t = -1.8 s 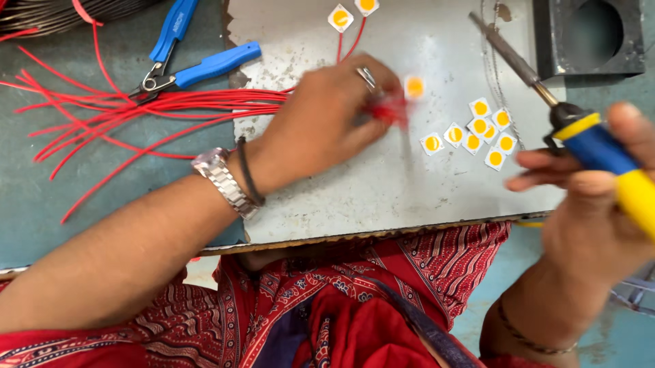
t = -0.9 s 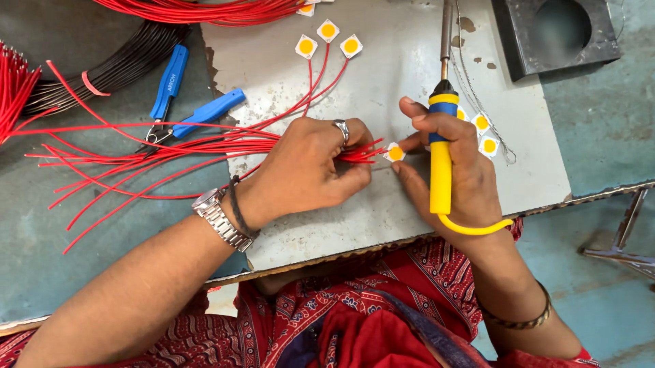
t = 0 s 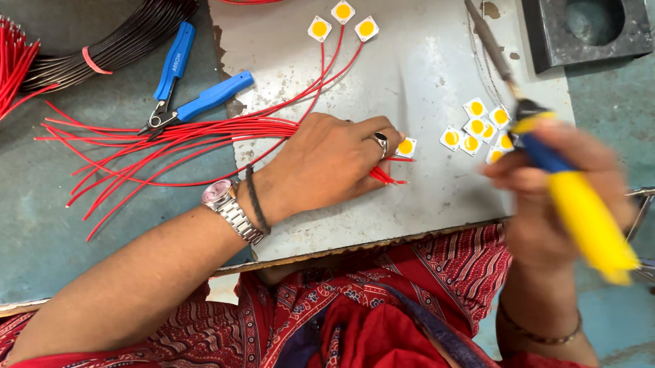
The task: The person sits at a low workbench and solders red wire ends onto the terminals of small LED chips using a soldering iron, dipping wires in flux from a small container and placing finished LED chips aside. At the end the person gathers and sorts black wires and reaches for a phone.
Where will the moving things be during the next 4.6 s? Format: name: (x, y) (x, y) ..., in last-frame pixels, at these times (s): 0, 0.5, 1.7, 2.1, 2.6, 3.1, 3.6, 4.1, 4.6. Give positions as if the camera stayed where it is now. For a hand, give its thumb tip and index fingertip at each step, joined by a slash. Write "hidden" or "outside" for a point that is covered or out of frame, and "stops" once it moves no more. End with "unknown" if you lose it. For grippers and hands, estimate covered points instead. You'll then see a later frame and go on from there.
blue and yellow soldering iron: (534, 125) (485, 190) (422, 181) (424, 182) (529, 189) (601, 194) (591, 203) (384, 215) (340, 212)
bunch of red wires: (246, 128) (211, 140) (199, 135) (194, 135) (182, 139) (192, 146) (177, 150) (160, 161) (154, 161)
white and yellow LED chip: (405, 147) (368, 153) (351, 151) (346, 151) (340, 158) (337, 163) (329, 166) (311, 177) (299, 176)
left hand: (379, 182)/(384, 149) (338, 192)/(338, 160) (324, 186)/(325, 152) (320, 183)/(320, 153) (311, 184)/(313, 165) (306, 186)/(307, 174) (299, 189)/(302, 174) (282, 203)/(286, 180) (273, 204)/(279, 177)
right hand: (530, 179)/(539, 149) (528, 207)/(522, 194) (441, 186)/(444, 181) (446, 190)/(445, 185) unknown

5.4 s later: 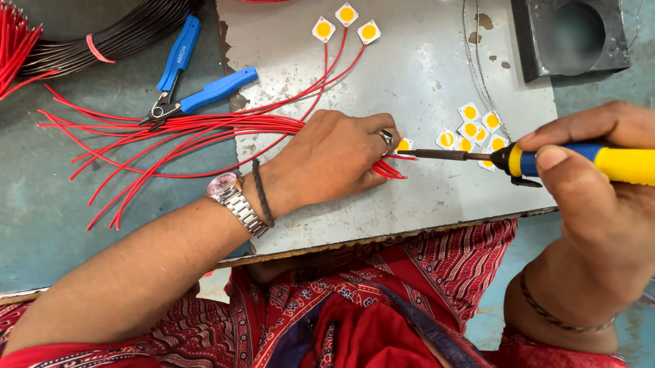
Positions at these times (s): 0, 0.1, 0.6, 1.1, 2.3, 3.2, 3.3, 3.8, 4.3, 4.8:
blue and yellow soldering iron: (516, 160) (521, 160) (521, 100) (479, 70) (543, 104) (479, 140) (477, 138) (472, 134) (479, 132) (514, 53)
bunch of red wires: (251, 124) (248, 123) (227, 124) (243, 97) (263, 85) (252, 90) (254, 90) (258, 88) (253, 87) (235, 93)
white and yellow LED chip: (403, 146) (403, 146) (352, 15) (340, 12) stops
white and yellow LED chip: (446, 139) (446, 139) (446, 139) (414, 138) (403, 128) (393, 130) (392, 130) (394, 131) (394, 132) (384, 37)
left hand: (380, 175)/(383, 146) (379, 175)/(380, 145) (363, 59)/(354, 56) (369, 120)/(369, 106) (370, 138)/(387, 103) (354, 138)/(374, 108) (354, 138)/(374, 109) (365, 133)/(369, 117) (364, 137)/(379, 109) (353, 52)/(350, 35)
right hand: (551, 171)/(541, 160) (564, 180)/(553, 174) (500, 146)/(511, 123) (422, 135)/(462, 91) (547, 143)/(558, 120) (495, 143)/(500, 139) (491, 141)/(496, 137) (479, 138)/(490, 134) (490, 141)/(499, 138) (489, 78)/(501, 64)

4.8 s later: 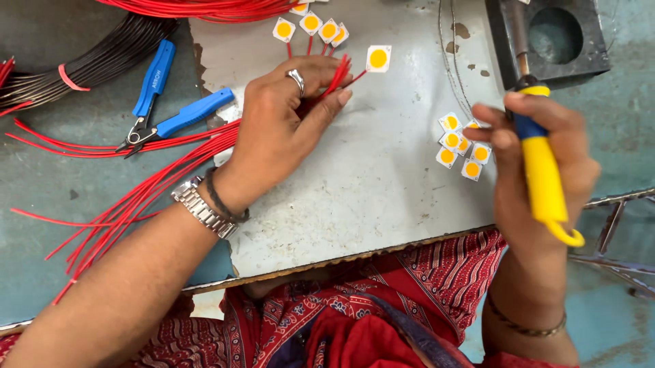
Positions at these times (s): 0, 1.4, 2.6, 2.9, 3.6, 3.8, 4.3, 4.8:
blue and yellow soldering iron: (531, 97) (445, 94) (525, 133) (530, 175) (469, 187) (452, 190) (454, 196) (433, 196)
bunch of red wires: (210, 148) (235, 124) (204, 131) (199, 138) (190, 145) (192, 143) (184, 147) (179, 150)
white and yellow LED chip: (378, 58) (381, 96) stops
white and yellow LED chip: (446, 156) (391, 149) (372, 152) (366, 156) (360, 161) (359, 160) (356, 164) (350, 166)
left hand: (343, 94)/(338, 77) (366, 157)/(364, 148) (335, 167)/(351, 144) (325, 170)/(345, 151) (320, 180)/(335, 157) (321, 178)/(337, 156) (316, 184)/(327, 163) (312, 185)/(318, 168)
right hand: (502, 126)/(515, 108) (397, 154)/(430, 109) (542, 184)/(529, 152) (565, 196)/(538, 180) (495, 195)/(488, 188) (473, 195)/(473, 191) (470, 202)/(472, 196) (451, 199)/(456, 193)

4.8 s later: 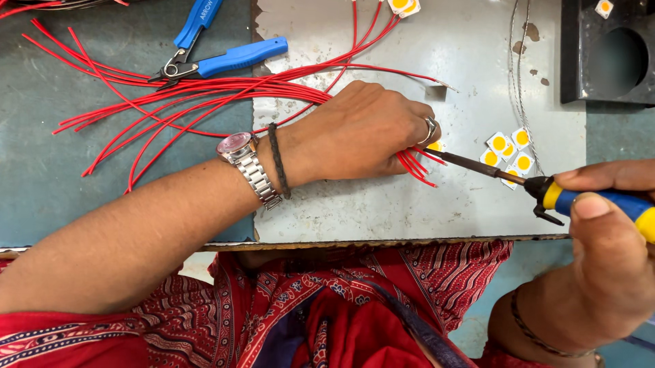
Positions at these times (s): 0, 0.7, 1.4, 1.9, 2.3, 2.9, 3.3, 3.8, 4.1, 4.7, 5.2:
blue and yellow soldering iron: (554, 193) (585, 199) (561, 95) (539, 100) (525, 109) (518, 104) (512, 108) (638, 153) outside outside outside
bunch of red wires: (266, 90) (274, 86) (253, 81) (255, 76) (266, 78) (274, 78) (282, 75) (279, 75) (263, 71) (280, 68) (276, 76)
white and yellow LED chip: (433, 147) (438, 144) (454, 53) (453, 94) stops
white and yellow LED chip: (490, 157) (490, 157) (485, 152) (468, 143) (449, 150) (446, 149) (432, 150) (432, 151) (424, 149) (405, 152) (405, 154)
white and yellow LED chip: (508, 149) (508, 149) (508, 149) (480, 151) (468, 157) (476, 140) stops
left hand: (405, 159)/(416, 141) (406, 155)/(421, 137) (410, 94)/(423, 69) (409, 127)/(421, 111) (408, 151)/(417, 133) (406, 159)/(413, 139) (412, 155)/(419, 142) (416, 151)/(437, 135) (400, 158)/(429, 127) (402, 145)/(416, 135) (397, 159)/(402, 143)
right hand: (590, 200)/(579, 195) (647, 212)/(640, 202) (481, 138)/(544, 112) (467, 147)/(530, 110) (456, 161)/(514, 128) (457, 153)/(509, 120) (448, 153)/(502, 119) (601, 201)/(630, 174) outside/(640, 240) outside outside

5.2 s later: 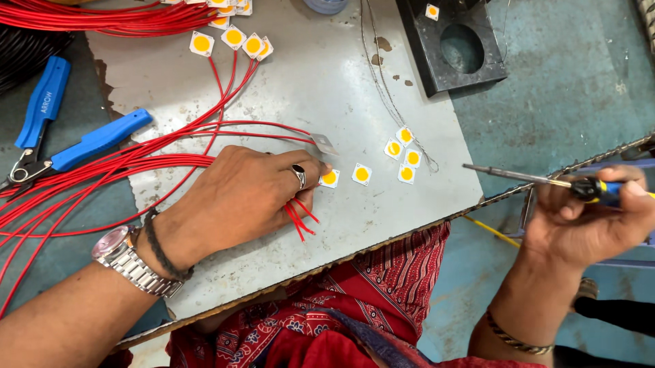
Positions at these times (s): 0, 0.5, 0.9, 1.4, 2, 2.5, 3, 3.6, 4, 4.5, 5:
blue and yellow soldering iron: (598, 190) (567, 189) (552, 185) (549, 184) (555, 194) (551, 182) (559, 187) (568, 168) (498, 196) (447, 226) (436, 235)
bunch of red wires: (154, 162) (167, 151) (166, 150) (166, 151) (167, 153) (166, 150) (163, 153) (127, 171) (139, 165) (135, 165) (130, 164)
left hand: (303, 199)/(303, 183) (306, 190)/(308, 174) (303, 188)/(303, 175) (298, 189)/(312, 168) (300, 188)/(314, 167) (298, 187)/(314, 166) (296, 188)/(305, 172) (294, 201)/(303, 181) (303, 197)/(306, 182) (292, 197)/(307, 171) (290, 194)/(306, 170)
right hand: (636, 192)/(601, 193) (598, 188)/(588, 188) (582, 183)/(568, 183) (575, 186)/(562, 185) (580, 198)/(563, 201) (577, 182)/(560, 179) (586, 189)/(564, 189) (596, 166)/(561, 175) (517, 199)/(507, 192) (449, 221)/(455, 208) (431, 236)/(443, 218)

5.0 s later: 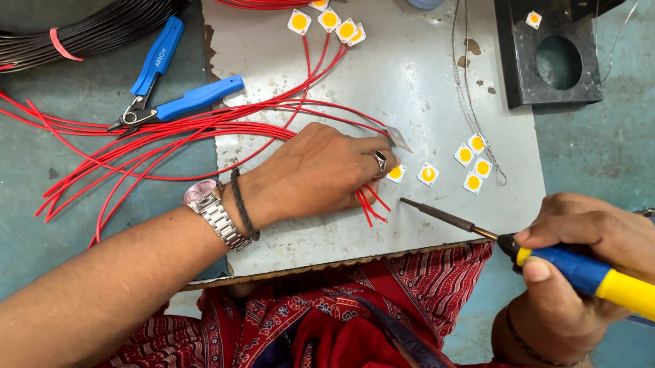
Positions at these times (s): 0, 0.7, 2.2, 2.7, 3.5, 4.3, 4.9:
blue and yellow soldering iron: (524, 252) (522, 248) (524, 268) (526, 244) (532, 229) (526, 223) (533, 221)
right hand: (522, 252)/(531, 237) (525, 252)/(528, 233) (524, 278)/(530, 247) (533, 245)/(530, 228) (549, 232)/(541, 216) (547, 221)/(531, 209) (549, 222)/(549, 211)

